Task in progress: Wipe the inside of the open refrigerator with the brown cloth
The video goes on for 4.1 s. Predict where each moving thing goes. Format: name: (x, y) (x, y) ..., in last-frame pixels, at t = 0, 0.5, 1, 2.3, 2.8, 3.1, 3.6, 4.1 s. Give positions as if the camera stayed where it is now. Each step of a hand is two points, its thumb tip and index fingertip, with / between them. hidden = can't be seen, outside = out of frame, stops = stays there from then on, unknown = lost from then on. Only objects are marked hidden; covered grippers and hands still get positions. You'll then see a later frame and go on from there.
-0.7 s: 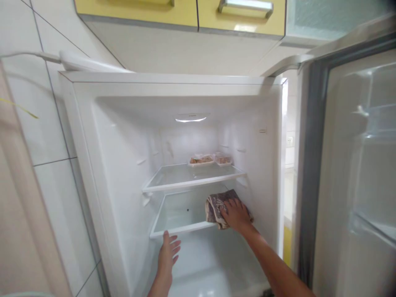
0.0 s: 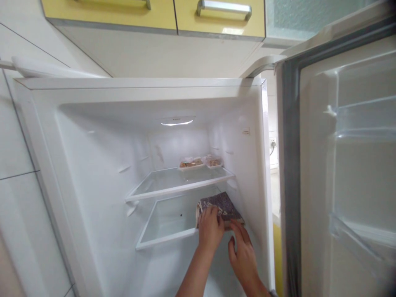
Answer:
brown patterned cloth: (218, 211) (211, 202) (171, 209) (159, 223) (189, 218) (217, 217) (212, 201) hidden
left hand: (217, 219)/(221, 212) (177, 244)/(178, 230) (174, 250)/(175, 236) unknown
right hand: (233, 239)/(227, 223) (204, 204)/(209, 197) (163, 210)/(167, 202) (141, 236)/(153, 220) (178, 230)/(181, 217) (206, 218)/(209, 210) (202, 201)/(209, 196) unknown

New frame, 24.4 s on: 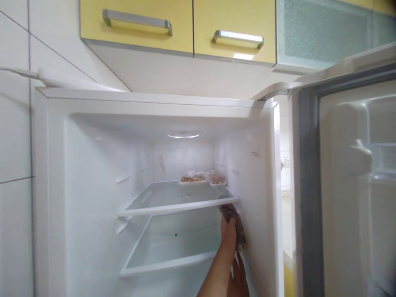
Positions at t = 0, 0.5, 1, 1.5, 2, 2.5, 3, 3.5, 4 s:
brown patterned cloth: (231, 223) (234, 225) (249, 235) (234, 221) (235, 221) (235, 222) (235, 223) (240, 217) (212, 237)
right hand: (229, 277)/(223, 251) (226, 282)/(217, 263) (231, 269)/(222, 244) (225, 222)/(219, 212) unknown

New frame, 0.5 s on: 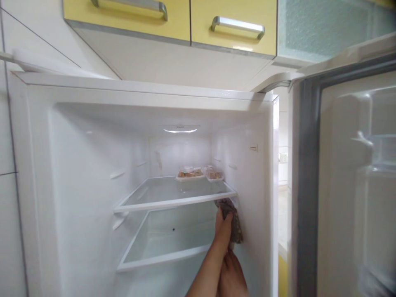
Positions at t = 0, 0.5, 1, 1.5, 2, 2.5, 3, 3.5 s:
brown patterned cloth: (230, 219) (245, 229) (231, 215) (231, 216) (232, 217) (232, 217) (237, 211) (209, 232)
left hand: (230, 212)/(227, 205) (247, 227)/(244, 213) (180, 251)/(185, 238) (160, 266)/(162, 253) (158, 266)/(161, 252) (159, 266)/(161, 252) (156, 267)/(161, 252) (152, 269)/(160, 253)
right hand: (222, 274)/(214, 256) (227, 262)/(219, 238) (222, 217)/(216, 207) unknown

